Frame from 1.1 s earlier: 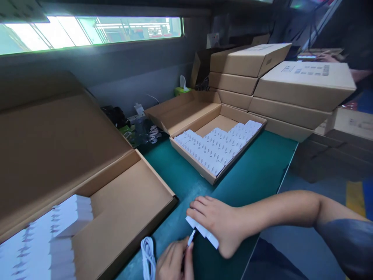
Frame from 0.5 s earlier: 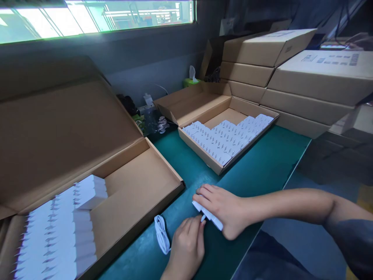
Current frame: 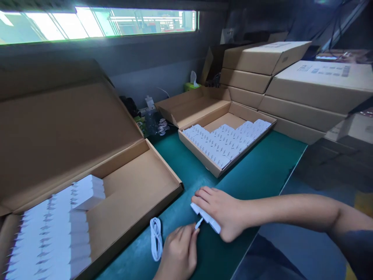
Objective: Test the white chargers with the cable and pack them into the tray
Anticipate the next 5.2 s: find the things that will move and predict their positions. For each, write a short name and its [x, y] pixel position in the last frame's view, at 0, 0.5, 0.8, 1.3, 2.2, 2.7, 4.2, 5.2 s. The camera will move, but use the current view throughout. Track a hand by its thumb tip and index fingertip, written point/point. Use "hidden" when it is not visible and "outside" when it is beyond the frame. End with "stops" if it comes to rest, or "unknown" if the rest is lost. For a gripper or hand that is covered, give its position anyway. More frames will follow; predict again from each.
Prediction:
white USB cable: [156, 239] [164, 240] [166, 239] [167, 238] [156, 237] [156, 234] [155, 239] [159, 247]
bunch of white chargers: [206, 217] [207, 217] [207, 218] [208, 218] [212, 218] [219, 214] [210, 129] hidden
left hand: [197, 232]/[202, 230] [204, 242]/[209, 241] [206, 244]/[213, 239] [209, 238]/[215, 236] [192, 232]/[198, 230] [187, 230]/[191, 225] [191, 231]/[195, 227] [198, 240]/[197, 235]
right hand: [222, 229]/[193, 204] [221, 230]/[194, 205] [221, 229]/[194, 206] [221, 229]/[194, 206] [231, 236]/[193, 202] [243, 239]/[206, 184] [200, 125]/[203, 125] [85, 230]/[64, 204]

